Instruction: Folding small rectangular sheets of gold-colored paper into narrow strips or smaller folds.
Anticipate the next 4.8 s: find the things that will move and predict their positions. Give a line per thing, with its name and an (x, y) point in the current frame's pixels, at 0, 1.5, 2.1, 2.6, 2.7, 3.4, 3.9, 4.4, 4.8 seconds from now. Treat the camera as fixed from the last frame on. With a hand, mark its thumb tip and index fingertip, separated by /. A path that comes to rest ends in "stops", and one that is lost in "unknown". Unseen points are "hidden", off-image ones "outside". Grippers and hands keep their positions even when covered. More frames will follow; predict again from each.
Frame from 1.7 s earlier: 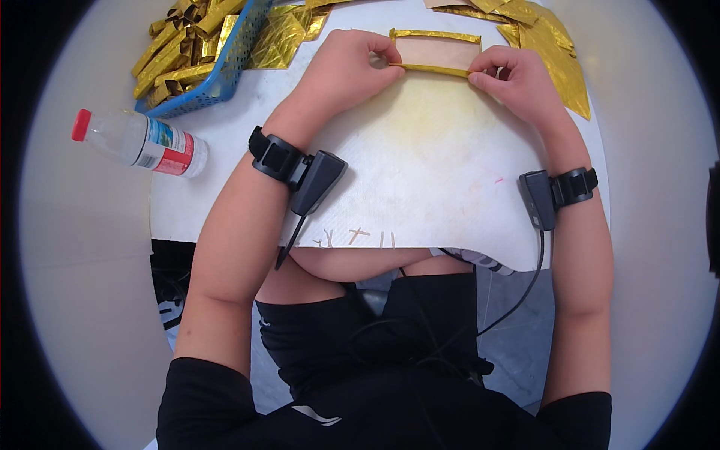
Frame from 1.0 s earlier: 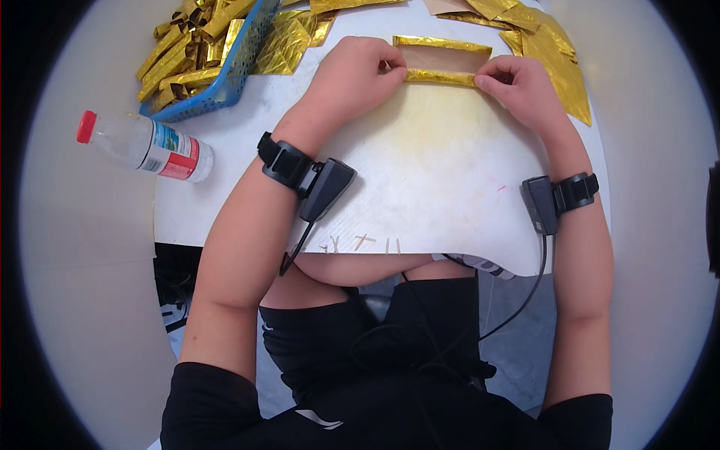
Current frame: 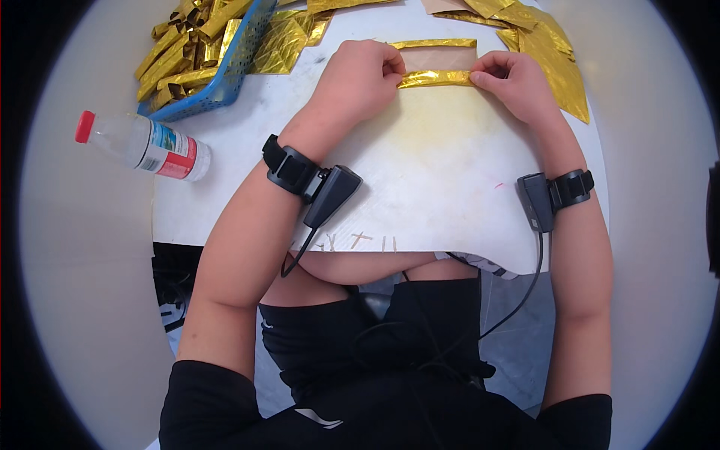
folded gold paper sheet: (434, 63) (441, 61) (440, 64) (447, 67) (447, 77) (457, 109) stops
left hand: (393, 76)/(395, 69) (403, 74)/(400, 67) (403, 80)/(398, 73) (415, 95)/(425, 90) (422, 108)/(434, 105) (447, 144)/(462, 144) (438, 137)/(463, 141) (435, 137)/(470, 140) (432, 138)/(469, 140)
right hand: (473, 76)/(478, 74) (477, 74)/(479, 70) (477, 74)/(479, 70) (478, 71)/(486, 64) (479, 69)/(488, 65) (471, 75)/(472, 69) (472, 74)/(470, 68) (470, 73)/(471, 68) (474, 94)/(471, 68)

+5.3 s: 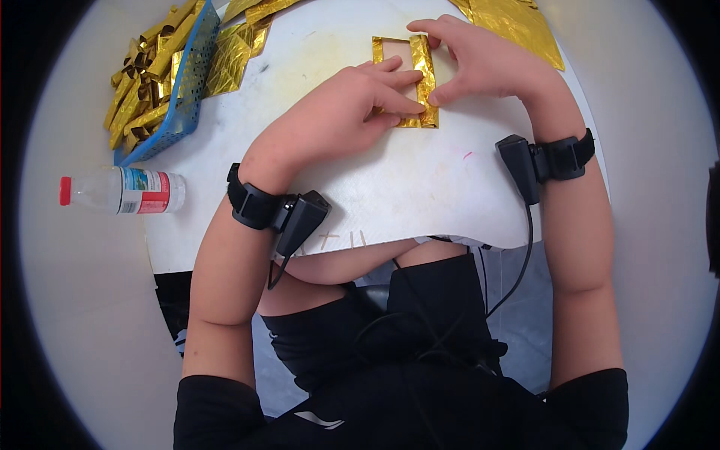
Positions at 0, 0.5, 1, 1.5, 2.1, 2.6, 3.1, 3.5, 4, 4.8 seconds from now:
folded gold paper sheet: (406, 82) (408, 84) (403, 85) (405, 84) (405, 84) (406, 82) (408, 84) (409, 83) (397, 70) (404, 81)
left hand: (389, 119)/(426, 109) (389, 118)/(426, 109) (385, 119)/(414, 109) (400, 125)/(418, 109) (402, 122)/(416, 107) (405, 121)/(416, 108) (407, 124)/(417, 113) (407, 125)/(417, 115) (381, 106)/(392, 101) (397, 124)/(408, 110)
right hand: (438, 91)/(413, 26) (443, 106)/(411, 33) (436, 109)/(413, 35) (430, 108)/(411, 30) (429, 122)/(411, 42) (438, 114)/(412, 37) (434, 59)/(419, 14) (438, 44)/(428, 28) (435, 51)/(426, 48) (432, 55)/(427, 44)

